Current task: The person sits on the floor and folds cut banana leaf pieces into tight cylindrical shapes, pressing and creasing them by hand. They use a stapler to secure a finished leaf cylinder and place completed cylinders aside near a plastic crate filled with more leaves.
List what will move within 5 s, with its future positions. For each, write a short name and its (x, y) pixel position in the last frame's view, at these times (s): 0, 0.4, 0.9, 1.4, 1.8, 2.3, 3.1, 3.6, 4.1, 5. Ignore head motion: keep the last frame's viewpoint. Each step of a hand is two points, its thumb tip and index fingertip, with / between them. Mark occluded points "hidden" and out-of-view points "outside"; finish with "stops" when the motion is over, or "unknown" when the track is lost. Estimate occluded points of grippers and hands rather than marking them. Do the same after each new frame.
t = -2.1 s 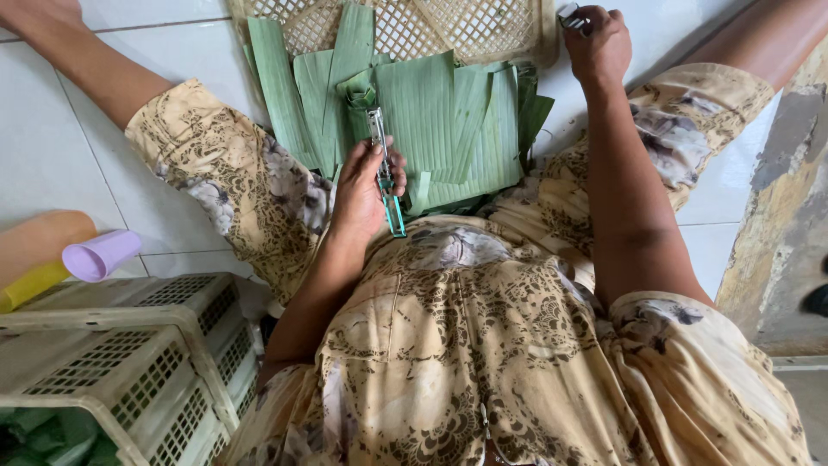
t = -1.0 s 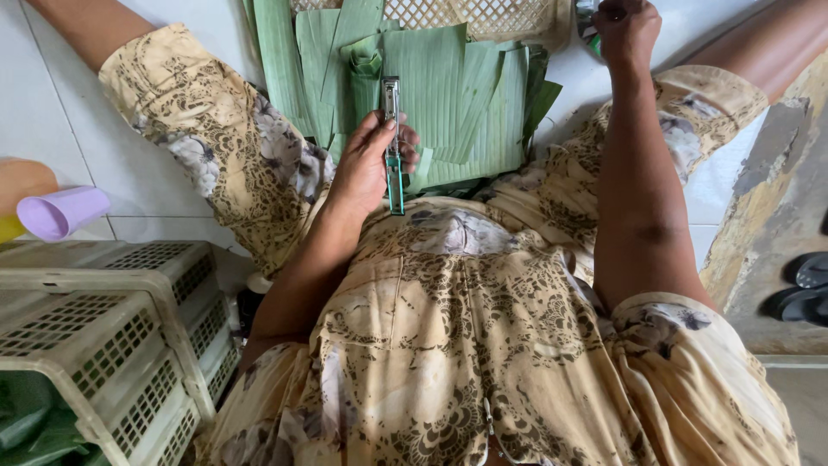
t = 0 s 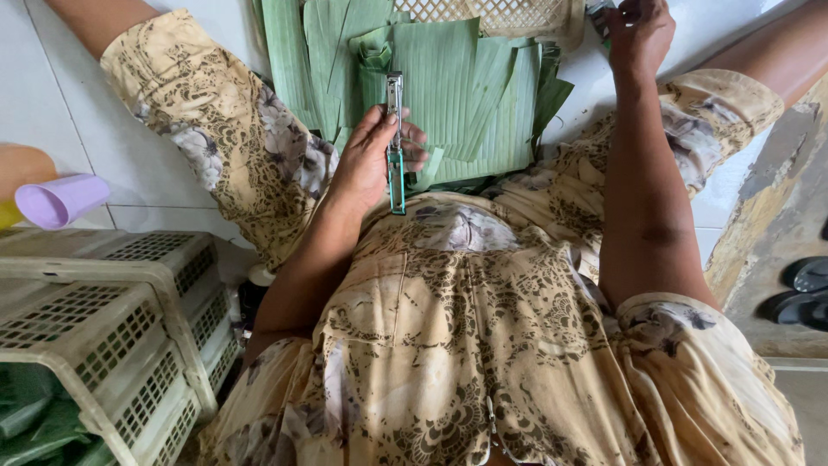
green and metal stapler: (396, 142) (404, 117) (420, 147) (425, 169) (427, 170) (423, 174) (416, 172) (409, 136) (463, 120) (456, 152)
strip of staples: hidden (602, 14) (495, 104) (442, 146) (443, 150) (445, 152) hidden hidden hidden hidden
small green staple box: (603, 26) (609, 33) (619, 46) stops
left hand: (391, 117)/(406, 113) (400, 96)/(406, 143) (428, 139)/(431, 94) (434, 155)/(454, 113) (437, 157)/(457, 118) (436, 162)/(460, 126) (422, 139)/(441, 118) (407, 104)/(416, 105) (465, 143)/(467, 123) (405, 71)/(372, 51)
right hand: outside (606, 10)/(611, 15) (503, 106)/(504, 94) (457, 151)/(451, 133) (457, 156)/(450, 141) (456, 151)/(449, 138) (445, 155)/(429, 132) (427, 193)/(411, 178) (467, 104)/(469, 65) (456, 172)/(425, 142)

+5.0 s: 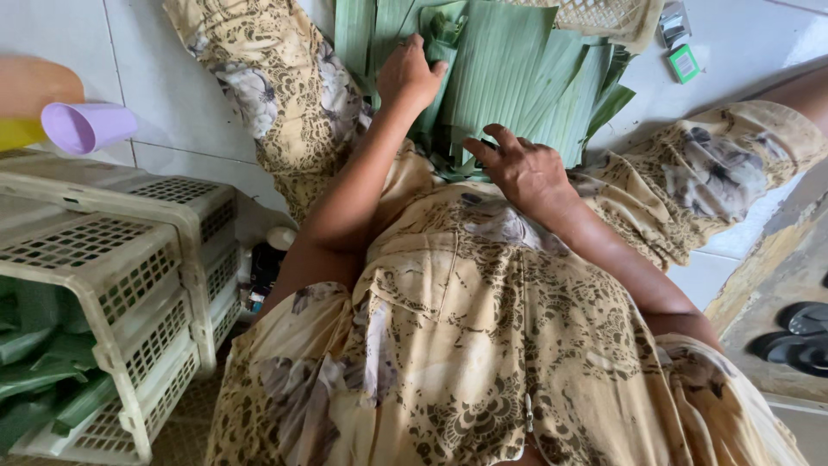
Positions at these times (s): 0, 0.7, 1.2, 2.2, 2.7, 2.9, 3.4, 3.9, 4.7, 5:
green and metal stapler: (492, 148) (537, 126) (530, 141) (506, 159) (495, 159) (498, 160) (556, 135) (548, 156) (523, 177) (526, 176)
rolled banana leaf cylinder: (436, 67) (443, 91) (480, 161) (460, 176) (449, 191) (451, 181) (494, 109) (507, 163) (491, 189) (491, 188)
left hand: (450, 58)/(420, 33) (466, 85)/(446, 37) (495, 156)/(487, 107) (483, 129)/(476, 135) (488, 144)/(476, 143) (480, 133)/(473, 140) (441, 76)/(488, 69) (500, 152)/(502, 119) (482, 155)/(490, 147) (491, 155)/(480, 137)
right hand: (486, 168)/(463, 132) (530, 127)/(528, 106) (502, 133)/(510, 124) (484, 171)/(505, 122) (479, 170)/(501, 146) (482, 163)/(495, 134) (526, 133)/(543, 95) (525, 144)/(530, 130) (499, 169)/(503, 153) (499, 168)/(503, 162)

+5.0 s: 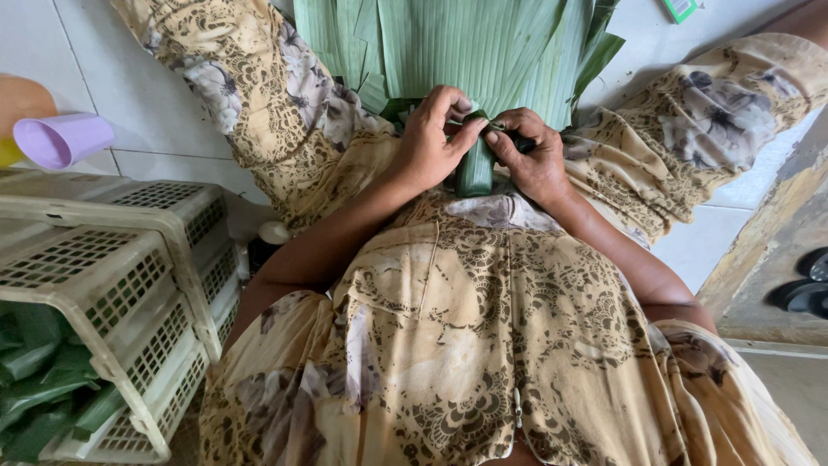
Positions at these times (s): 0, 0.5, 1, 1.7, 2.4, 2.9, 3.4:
green and metal stapler: (520, 142) (518, 136) (528, 120) (488, 136) (497, 117) (516, 77) (513, 96)
rolled banana leaf cylinder: (475, 160) (476, 161) (470, 133) (463, 137) (413, 121) hidden hidden
left hand: (481, 124)/(468, 106) (484, 137)/(471, 128) (457, 89)/(475, 99) (472, 108)/(467, 109) (415, 85)/(427, 86) outside outside
right hand: (491, 137)/(495, 131) (490, 132)/(496, 122) (504, 101)/(502, 106) (467, 152)/(484, 108) (485, 122)/(489, 88) (493, 82)/(511, 59) (502, 91)/(508, 84)

